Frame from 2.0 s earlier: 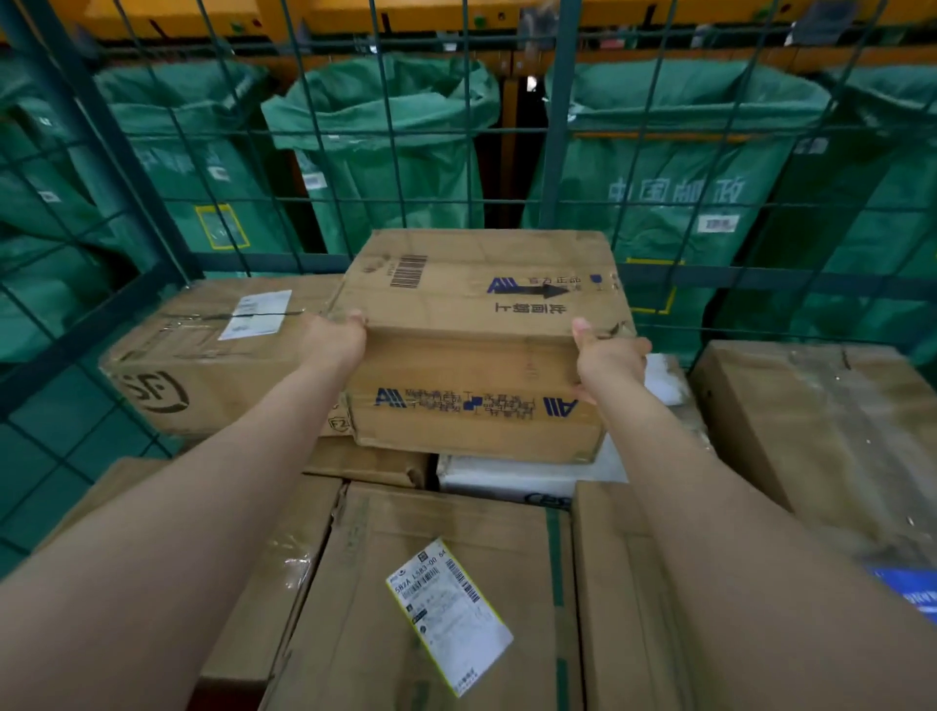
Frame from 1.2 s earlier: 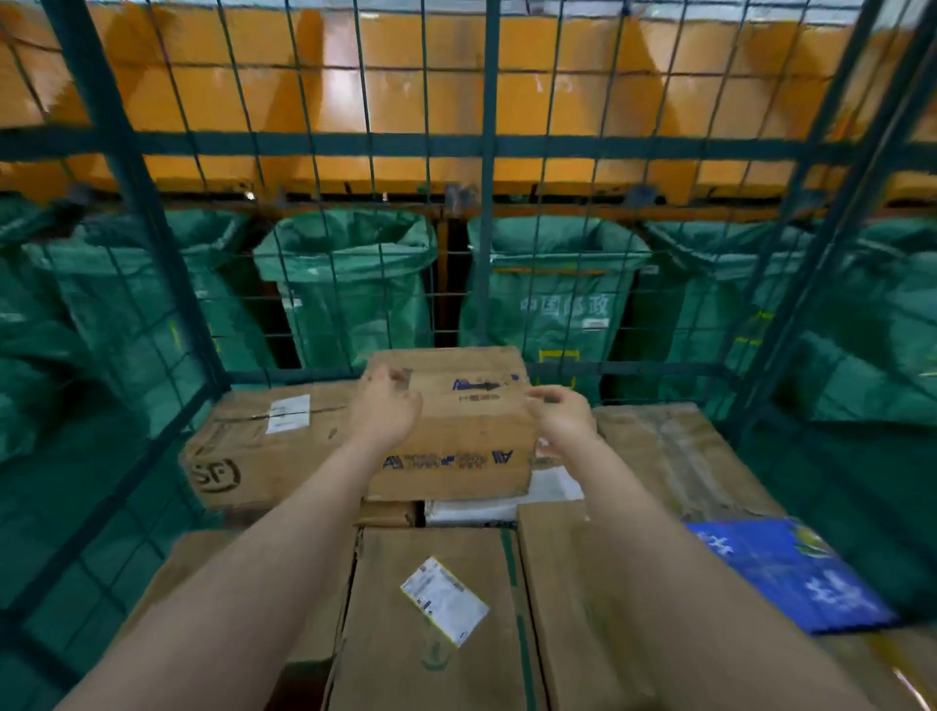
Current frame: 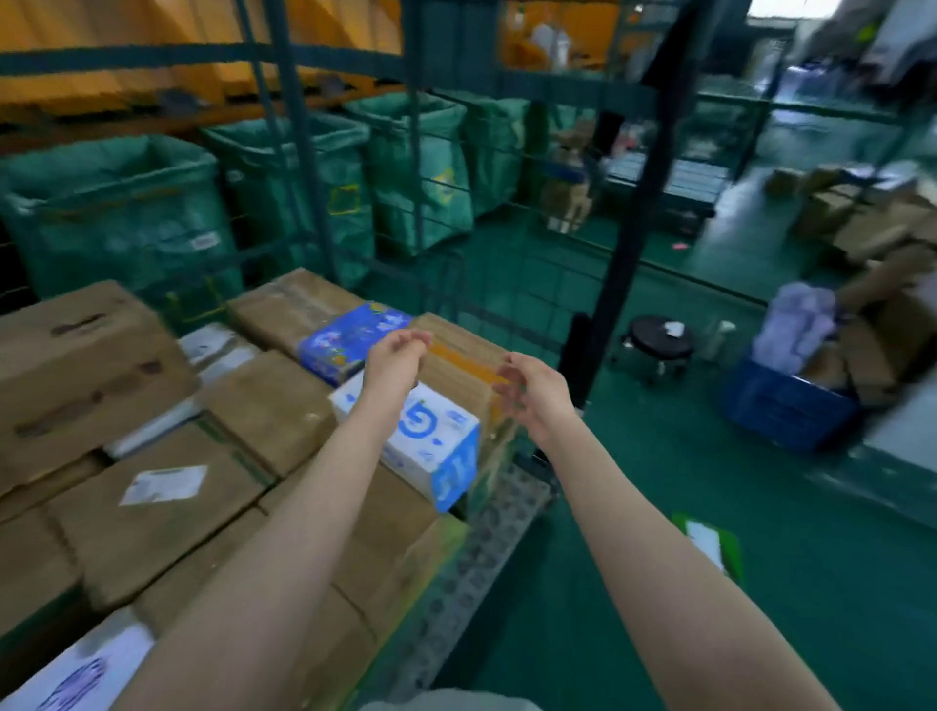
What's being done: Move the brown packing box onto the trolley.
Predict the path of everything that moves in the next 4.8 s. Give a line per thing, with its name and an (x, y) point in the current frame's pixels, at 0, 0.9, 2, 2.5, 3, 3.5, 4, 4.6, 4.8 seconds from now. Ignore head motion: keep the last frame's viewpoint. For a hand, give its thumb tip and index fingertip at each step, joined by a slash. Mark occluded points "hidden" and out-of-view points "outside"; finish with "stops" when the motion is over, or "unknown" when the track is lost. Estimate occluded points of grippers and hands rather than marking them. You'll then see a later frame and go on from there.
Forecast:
left hand: (418, 352)/(433, 341) outside outside outside outside outside outside outside outside
right hand: (511, 360)/(502, 361) outside outside outside outside outside outside outside outside

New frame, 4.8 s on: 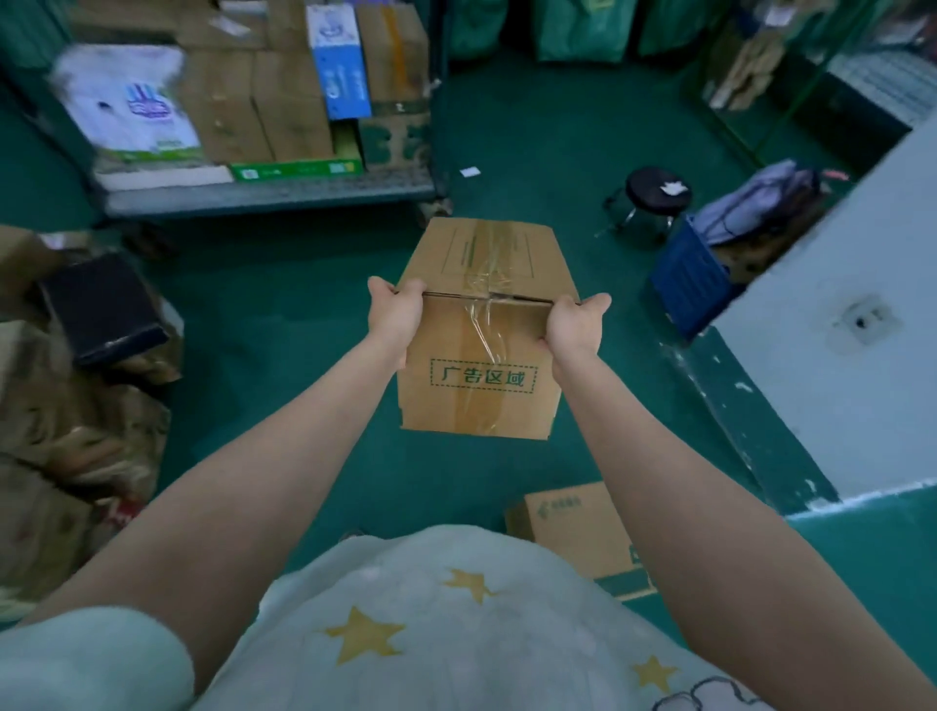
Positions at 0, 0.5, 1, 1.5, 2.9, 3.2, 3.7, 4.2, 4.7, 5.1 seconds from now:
taped brown box with green lettering: (485, 323) (344, 229) (314, 136) (314, 54) outside outside outside outside stops
left hand: (413, 283)/(405, 292) (248, 180)/(239, 193) (231, 77)/(223, 91) outside/(232, 12) outside outside outside outside outside outside
right hand: (569, 307)/(575, 305) (406, 190)/(414, 195) (366, 90)/(382, 97) (356, 1)/(372, 6) outside outside outside outside outside outside

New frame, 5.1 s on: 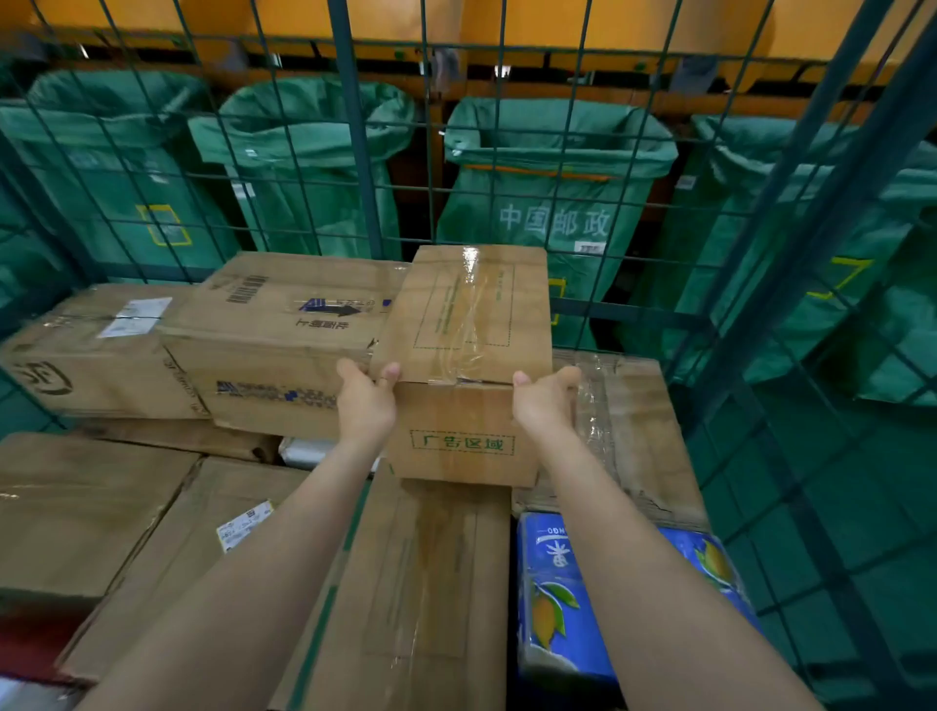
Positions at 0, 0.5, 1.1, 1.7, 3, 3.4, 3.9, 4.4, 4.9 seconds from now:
left hand: (390, 359)/(364, 369) (381, 376)/(355, 365) (254, 445)/(289, 449) unknown
right hand: (527, 373)/(556, 377) (515, 396)/(559, 397) (493, 507)/(468, 507) unknown

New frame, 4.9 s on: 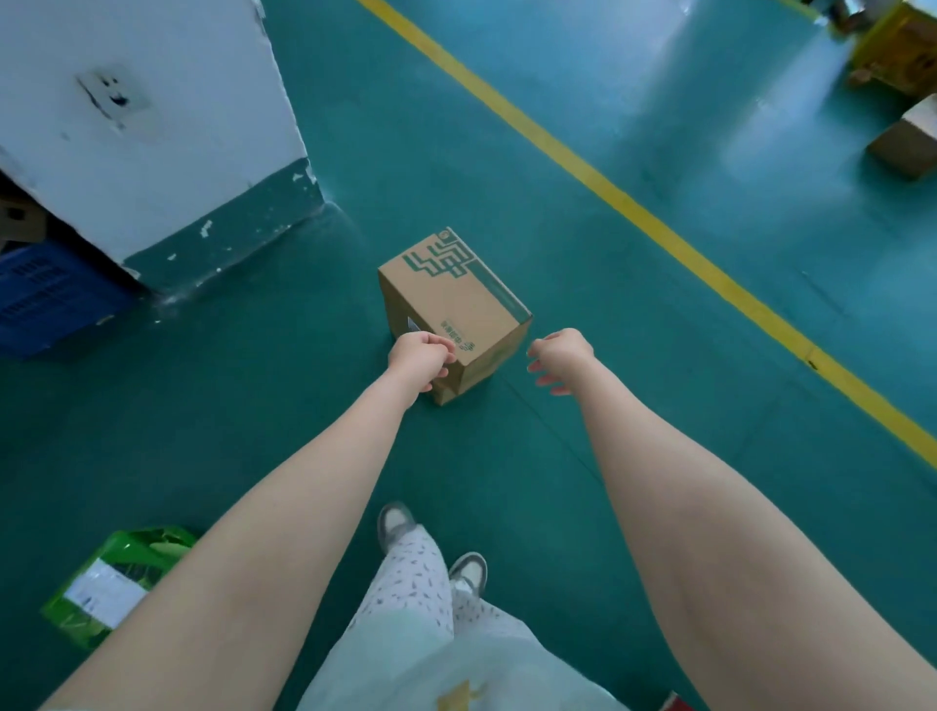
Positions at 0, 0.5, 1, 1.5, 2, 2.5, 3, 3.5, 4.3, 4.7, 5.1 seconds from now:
brown box with green geometric pattern: (452, 308) (452, 308) (452, 308) (449, 306) (446, 297) (351, 303) (142, 478) outside hidden hidden hidden
left hand: (435, 349)/(454, 347) (432, 292)/(449, 287) (431, 315)/(442, 314) (470, 337)/(443, 354) (436, 303)/(422, 321) (340, 323)/(328, 350) (110, 564)/(106, 591) outside unknown
right hand: (539, 347)/(534, 353) (511, 284)/(506, 294) (489, 298)/(498, 305) (511, 308)/(524, 308) (493, 270)/(500, 267) (387, 236)/(391, 229) (132, 366)/(131, 353) outside unknown

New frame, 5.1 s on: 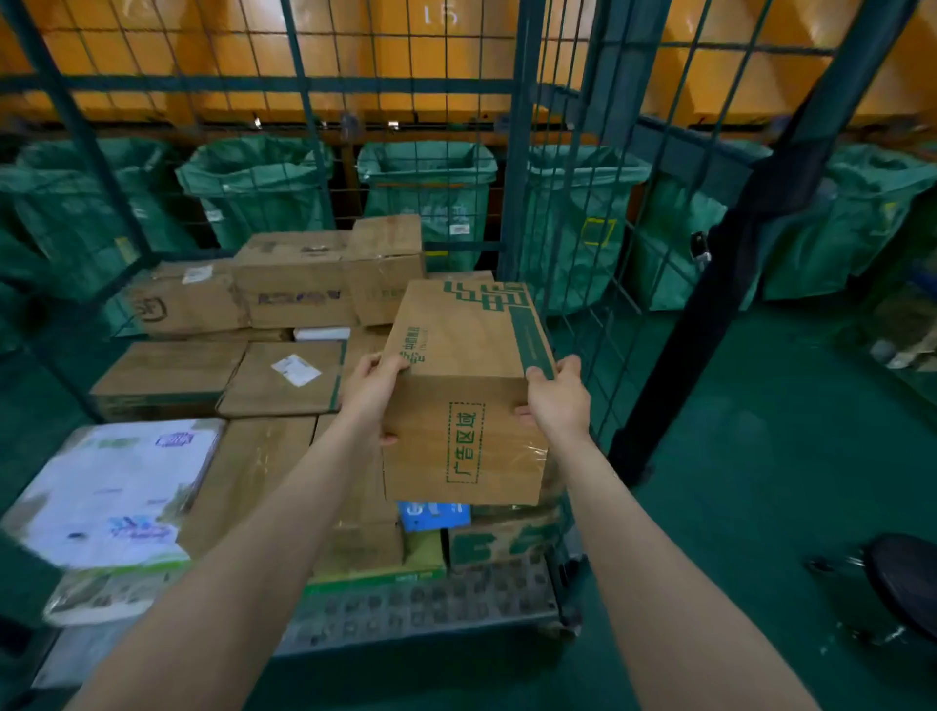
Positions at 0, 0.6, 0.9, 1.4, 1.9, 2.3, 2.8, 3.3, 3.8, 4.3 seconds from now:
brown box with green geometric pattern: (467, 388) (471, 302) (474, 284) (468, 263) stops
left hand: (405, 360)/(397, 361) (431, 268)/(423, 270) (445, 255)/(434, 259) (442, 249)/(432, 247) (444, 261)/(422, 252) (441, 256)/(431, 243) (441, 246)/(438, 246) (424, 263)/(428, 251) (381, 317)/(387, 304) (390, 421)/(400, 421)
right hand: (535, 367)/(548, 365) (519, 276)/(534, 275) (521, 262)/(525, 262) (505, 255)/(511, 251) (496, 259)/(503, 256) (498, 256)/(511, 254) (482, 247)/(484, 252) (459, 268)/(459, 259) (444, 319)/(443, 309) (477, 429)/(474, 416)

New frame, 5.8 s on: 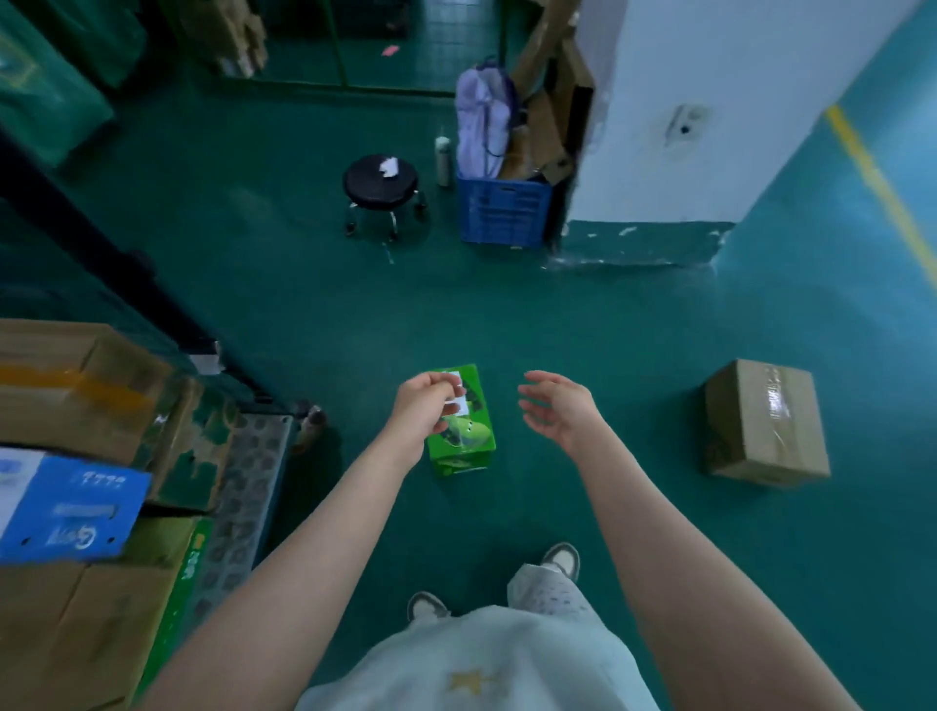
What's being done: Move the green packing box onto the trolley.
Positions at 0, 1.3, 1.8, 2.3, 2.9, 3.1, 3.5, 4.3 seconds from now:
taped brown box with QR code: (766, 422) (766, 422) (766, 422) (766, 422) (772, 392) (780, 363) (800, 313) (707, 409)
left hand: (446, 395)/(459, 382) (884, 379)/(912, 374) (845, 384)/(866, 383) (766, 443)/(739, 438) (774, 404)/(750, 401) (787, 379)/(758, 374) (829, 331)/(791, 336) (778, 459)/(740, 490)
right hand: (532, 394)/(526, 381) outside (908, 416)/(904, 404) (825, 454)/(818, 449) (823, 418)/(822, 423) (837, 391)/(837, 397) (883, 334)/(876, 338) (778, 353)/(756, 344)

